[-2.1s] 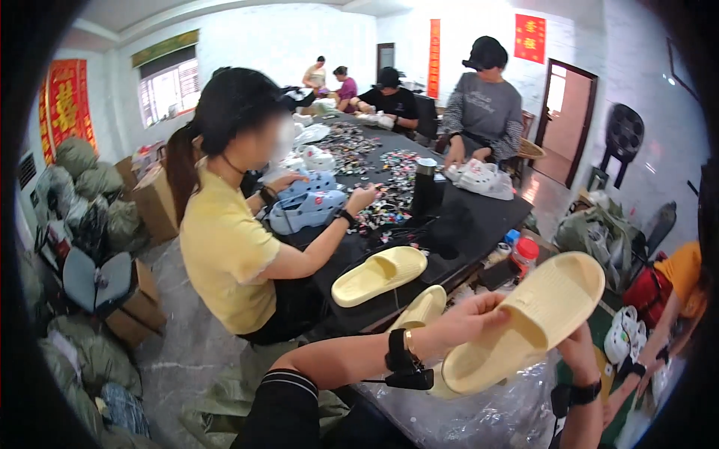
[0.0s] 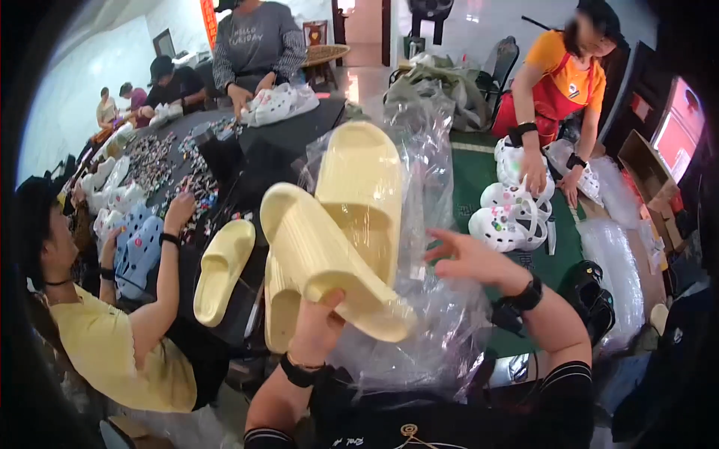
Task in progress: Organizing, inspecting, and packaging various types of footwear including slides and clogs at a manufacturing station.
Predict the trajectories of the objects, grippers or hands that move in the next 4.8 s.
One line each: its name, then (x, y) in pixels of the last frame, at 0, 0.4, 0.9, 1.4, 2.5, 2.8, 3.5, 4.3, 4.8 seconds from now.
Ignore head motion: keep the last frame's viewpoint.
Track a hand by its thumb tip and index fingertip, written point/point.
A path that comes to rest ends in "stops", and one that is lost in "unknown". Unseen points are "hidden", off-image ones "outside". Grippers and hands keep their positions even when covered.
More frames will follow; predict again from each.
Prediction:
pale yellow slide sandal: (331, 264) (330, 268) (370, 283) (398, 276) (336, 313) (334, 323) (276, 346) (268, 340) (260, 321)
pale yellow slide sandal: (362, 202) (365, 213) (410, 246) (421, 245) (361, 293) (359, 301) (312, 322) (303, 315) (304, 311)
clear plastic bag: (429, 224) (428, 212) (443, 222) (442, 216) (450, 299) (452, 244) (413, 254) (427, 249) (418, 238)
left hand: (336, 290)/(331, 262) (343, 298)/(336, 275) (369, 307)/(384, 281) (397, 296)/(410, 281) (332, 329)/(336, 313) (329, 342)/(332, 328) (277, 374)/(280, 346) (268, 365)/(270, 347) (263, 361)/(268, 343)
right hand: (435, 263)/(428, 232) (441, 253)/(444, 254) (458, 237)/(462, 237) (452, 269)/(456, 266) (484, 280)/(484, 278) (519, 157)/(518, 172) (489, 226)/(488, 222) (400, 257)/(410, 236) (458, 225)/(472, 225)

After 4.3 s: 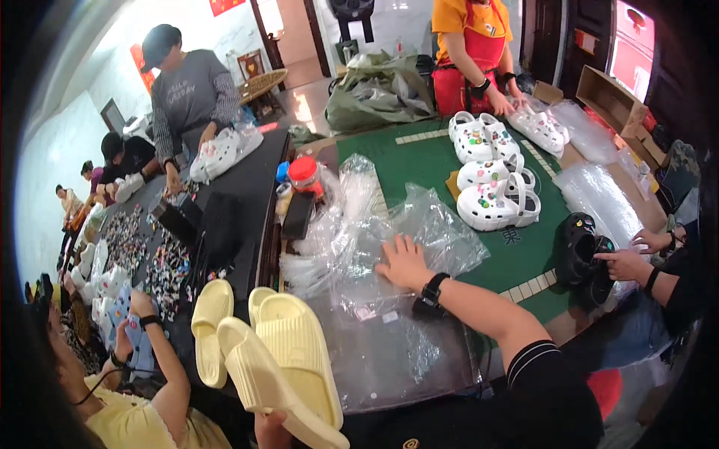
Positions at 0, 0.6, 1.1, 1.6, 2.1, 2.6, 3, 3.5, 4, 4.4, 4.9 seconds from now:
pale yellow slide sandal: (273, 385) (261, 369) (269, 383) (258, 398) (231, 409) (216, 416) (219, 416) (247, 419) (367, 334) stops
pale yellow slide sandal: (299, 354) (300, 349) (294, 351) (284, 369) (259, 371) (245, 377) (252, 379) (270, 389) (357, 373) (341, 365) (341, 365)
pale yellow slide sandal: (261, 303) (261, 303) (261, 303) (261, 303) (261, 303) (261, 303) (261, 303) (261, 303) (261, 303) (261, 303) (265, 328)
clear plastic bag: (404, 253) (394, 243) (386, 243) (376, 254) (452, 205) (475, 213) (468, 264) (358, 343) (404, 342) stops
left hand: (280, 409)/(278, 391) (275, 406)/(277, 387) (270, 411)/(275, 397) (271, 423)/(260, 395) (243, 425)/(250, 411) (232, 431)/(242, 421) (238, 435)/(245, 427) (253, 435)/(261, 425) (366, 357)/(362, 341) (271, 362)/(236, 345) (252, 336)/(227, 317)
right hand: (381, 267)/(386, 244) (432, 217)/(446, 213) (438, 207)/(446, 204) (437, 209)/(441, 207) (511, 168)/(497, 153) (548, 193)/(540, 175) (459, 295)/(434, 252) (358, 317)/(347, 291) (424, 308)/(409, 285) (397, 335)/(393, 286) (393, 330)/(382, 295)

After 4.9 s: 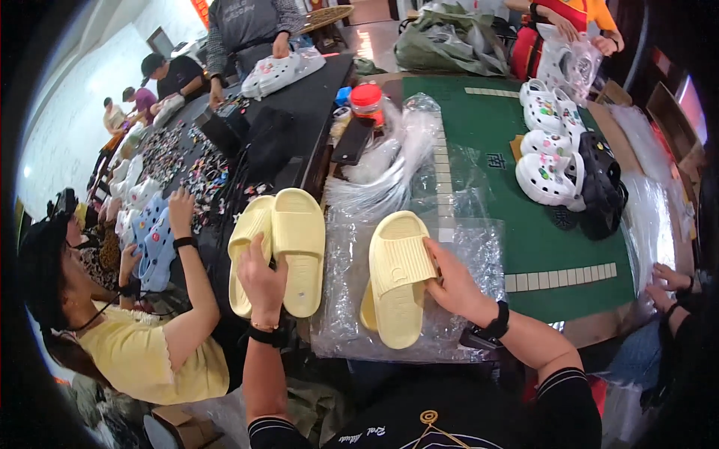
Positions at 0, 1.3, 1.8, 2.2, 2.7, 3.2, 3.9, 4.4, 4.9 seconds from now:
pale yellow slide sandal: (400, 277) (510, 236) (430, 249) (430, 240) (433, 253) (442, 255) (499, 262) (680, 228) (680, 228)
pale yellow slide sandal: (368, 305) (368, 305) (368, 305) (468, 250) (480, 260) (483, 250) (528, 223) (681, 196) (681, 196)
pale yellow slide sandal: (248, 245) (323, 265) (323, 275) (323, 275) (323, 275) (323, 275) (323, 275) (319, 264) (333, 260)
pale yellow slide sandal: (299, 249) (371, 284) (376, 274) (376, 274) (376, 274) (376, 274) (376, 274) (370, 285) (381, 285)
left hand: (281, 258)/(259, 233) (345, 293)/(336, 261) (418, 285)/(406, 258) (441, 270)/(427, 261) (459, 296)/(451, 274) (392, 313)/(388, 300) (382, 315)/(377, 304) (339, 296)/(318, 279) (347, 292)/(331, 277)
right hand: (429, 279)/(428, 239) (522, 221)/(518, 198) (521, 267)/(532, 244) (475, 264)/(491, 233) (505, 264)/(516, 243) (452, 265)/(469, 262) (526, 250)/(534, 242) (498, 276)/(501, 258) (468, 288)/(471, 278)

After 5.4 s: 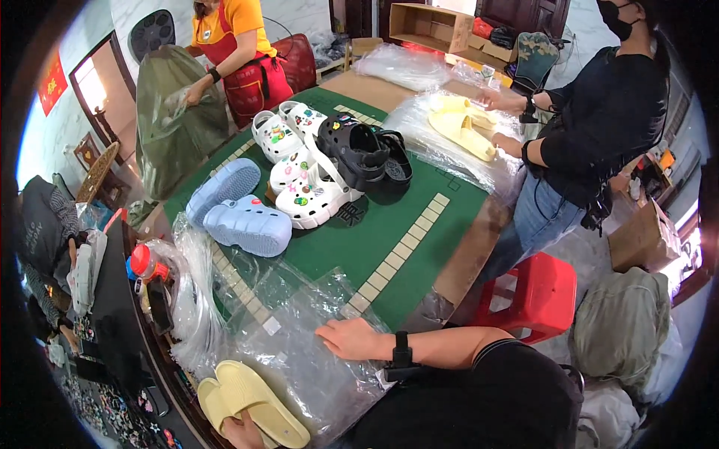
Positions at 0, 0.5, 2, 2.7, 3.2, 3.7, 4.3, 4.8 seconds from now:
pale yellow slide sandal: (219, 409) (217, 379) (249, 368) (249, 368) (250, 371) (251, 379) (258, 379) (260, 377)
pale yellow slide sandal: (262, 404) (268, 380) (298, 364) stops
left hand: (242, 409)/(241, 417) (257, 396)/(251, 394) (286, 380)/(274, 386) (285, 381)/(273, 386) (286, 381)/(274, 385) (288, 379)/(278, 382) (291, 369)/(281, 377) (291, 366)/(280, 372)
right hand: (328, 343)/(323, 334) (331, 341)/(327, 332) (362, 382)/(365, 377) (359, 376)/(364, 374) (361, 377)/(363, 377) (366, 374)/(370, 369) (367, 358)/(377, 361) (358, 363)/(373, 367)

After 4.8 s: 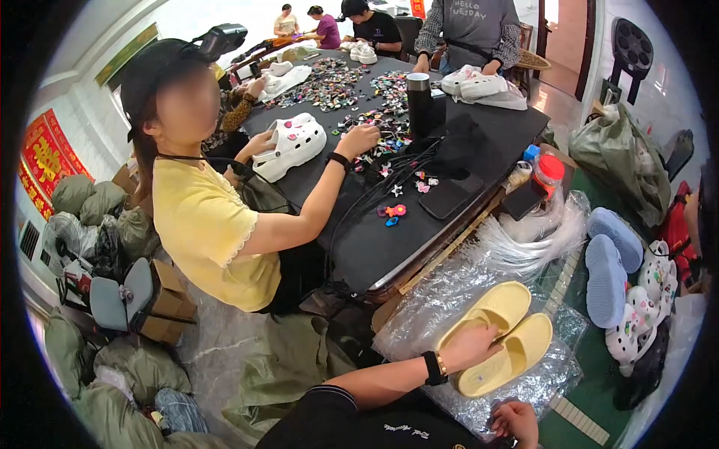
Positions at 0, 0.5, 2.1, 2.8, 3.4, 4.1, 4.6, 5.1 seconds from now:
pale yellow slide sandal: (489, 318) (491, 320) (486, 303) (448, 275) (415, 273) (417, 282) (419, 287) (428, 296)
pale yellow slide sandal: (508, 355) (511, 358) (502, 348) (481, 326) (454, 319) (454, 324) (456, 331) (467, 339)
left hand: (500, 347)/(490, 335) (501, 349)/(497, 337) (494, 335)/(483, 323) (451, 311)/(443, 313) (425, 306)/(412, 312) (425, 313)/(414, 317) (426, 322)/(416, 324) (439, 329)/(425, 332)
right hand: (504, 406)/(495, 418) (502, 410)/(495, 419) (545, 398)/(560, 394) (561, 375)/(577, 363) (562, 330)/(584, 324) (553, 325)/(589, 318) (553, 317)/(578, 311) (558, 317)/(559, 316)

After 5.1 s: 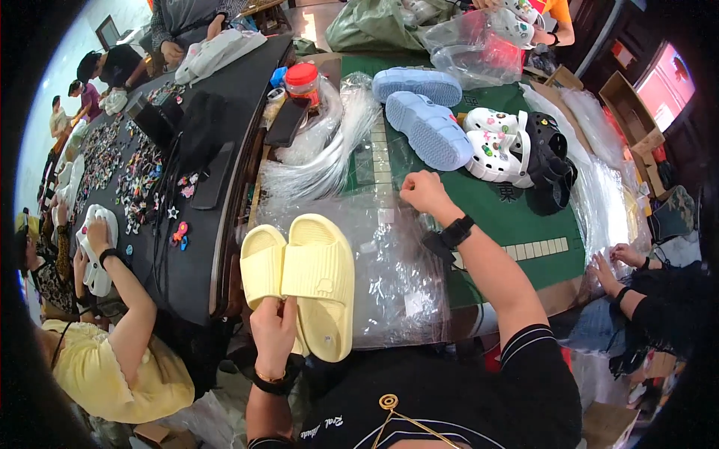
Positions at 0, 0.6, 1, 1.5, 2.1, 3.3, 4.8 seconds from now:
pale yellow slide sandal: (264, 275) (319, 277) (322, 277) (325, 267) (326, 283) stops
pale yellow slide sandal: (320, 285) (371, 285) (372, 283) (374, 272) stops
left hand: (290, 298)/(283, 309) (354, 297)/(336, 295) (357, 288)/(340, 301) (353, 279)/(340, 286) (304, 207)/(302, 198) (330, 292)/(338, 280) (342, 356)/(339, 349)
right hand: (404, 193)/(405, 191) (377, 178)/(370, 166) (377, 198)/(387, 198) (419, 236)/(429, 238) (380, 234)/(389, 233) (378, 313)/(391, 309) (392, 331)/(404, 329)

